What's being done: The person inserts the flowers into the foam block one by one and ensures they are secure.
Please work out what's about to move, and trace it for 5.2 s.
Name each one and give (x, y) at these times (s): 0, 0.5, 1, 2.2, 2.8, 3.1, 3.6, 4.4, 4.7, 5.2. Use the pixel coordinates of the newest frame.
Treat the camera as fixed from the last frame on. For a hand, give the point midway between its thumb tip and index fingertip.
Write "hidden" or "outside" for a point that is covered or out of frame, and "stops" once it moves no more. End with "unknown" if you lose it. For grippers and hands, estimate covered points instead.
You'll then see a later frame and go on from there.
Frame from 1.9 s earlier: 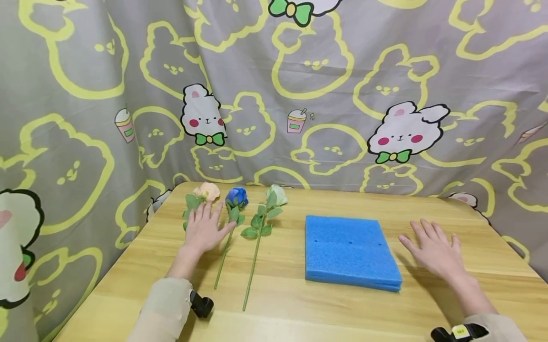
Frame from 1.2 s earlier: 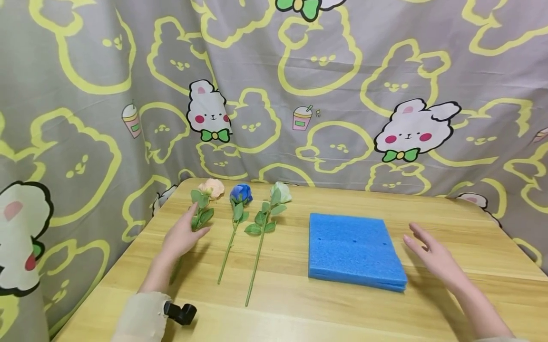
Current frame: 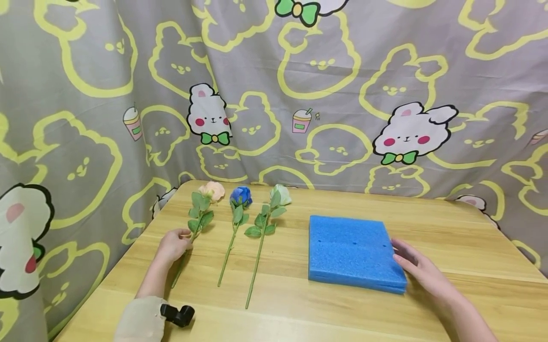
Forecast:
peach artificial rose: (198, 226) (204, 227) (213, 219) (291, 203) (341, 193) (356, 182) (377, 178) (407, 181) (405, 183) (406, 189)
left hand: (188, 241) (194, 246) (202, 239) (279, 233) (325, 228) (347, 218) (370, 213) (401, 214) stops
right hand: (396, 249) (396, 257) (399, 262) stops

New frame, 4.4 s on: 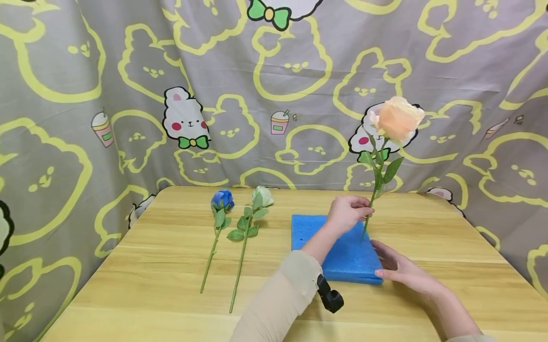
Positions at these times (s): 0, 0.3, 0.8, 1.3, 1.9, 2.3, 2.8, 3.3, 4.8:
peach artificial rose: (378, 177) (377, 179) (378, 184) (375, 188) (374, 190) (375, 191) (376, 193) (373, 189) (373, 189)
left hand: (375, 209) (376, 209) (375, 212) (373, 217) (372, 218) (372, 221) (372, 221) (367, 219) (255, 216)

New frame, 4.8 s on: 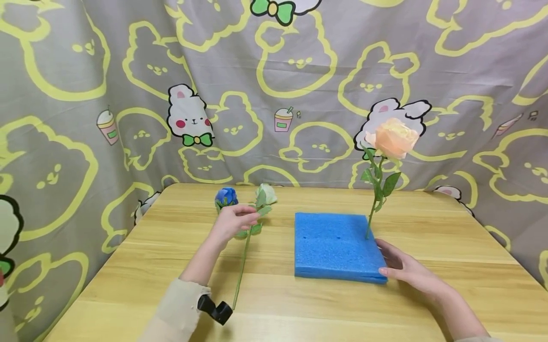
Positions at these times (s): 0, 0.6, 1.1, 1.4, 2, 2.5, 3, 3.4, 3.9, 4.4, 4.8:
pale green artificial rose: (250, 230) (250, 230) (250, 230) (252, 229) (253, 230) (254, 222) (268, 208) (280, 196) (298, 178) (317, 163) (328, 158)
left hand: (258, 215) (242, 236) (245, 246) (249, 251) (248, 255) (252, 247) (267, 237) (280, 229) (299, 219) (318, 207) (331, 203)

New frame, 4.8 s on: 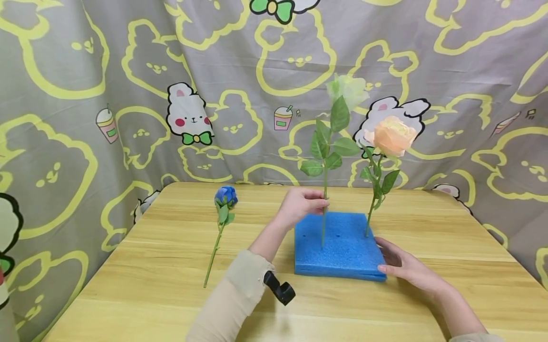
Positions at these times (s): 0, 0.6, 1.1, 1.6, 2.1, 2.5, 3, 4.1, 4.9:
pale green artificial rose: (327, 157) (341, 156) (339, 157) (345, 161) (347, 169) (346, 173) stops
left hand: (330, 202) (343, 198) (343, 198) (346, 201) (347, 207) (346, 211) (347, 214) (337, 211) (283, 203)

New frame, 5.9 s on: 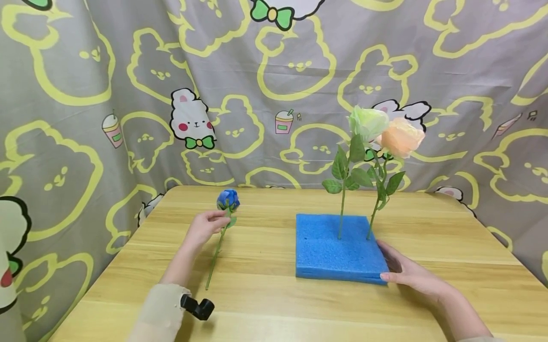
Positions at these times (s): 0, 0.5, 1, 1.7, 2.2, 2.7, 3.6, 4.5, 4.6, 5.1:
blue artificial rose: (223, 228) (223, 228) (223, 228) (228, 227) (228, 227) (233, 215) (258, 189) (288, 173) (291, 171) (307, 171)
left hand: (227, 216) (216, 236) (219, 242) (222, 246) (225, 246) (233, 237) (262, 218) (294, 201) (296, 200) (310, 198)

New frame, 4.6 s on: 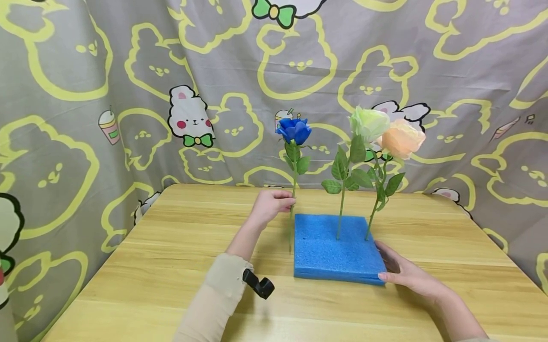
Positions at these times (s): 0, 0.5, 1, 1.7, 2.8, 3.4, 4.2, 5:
blue artificial rose: (295, 172) (310, 172) (312, 175) (311, 177) (313, 181) (313, 183) (314, 188) (315, 192)
left hand: (296, 200) (310, 198) (312, 202) (311, 203) (312, 206) (311, 209) (312, 213) (313, 218)

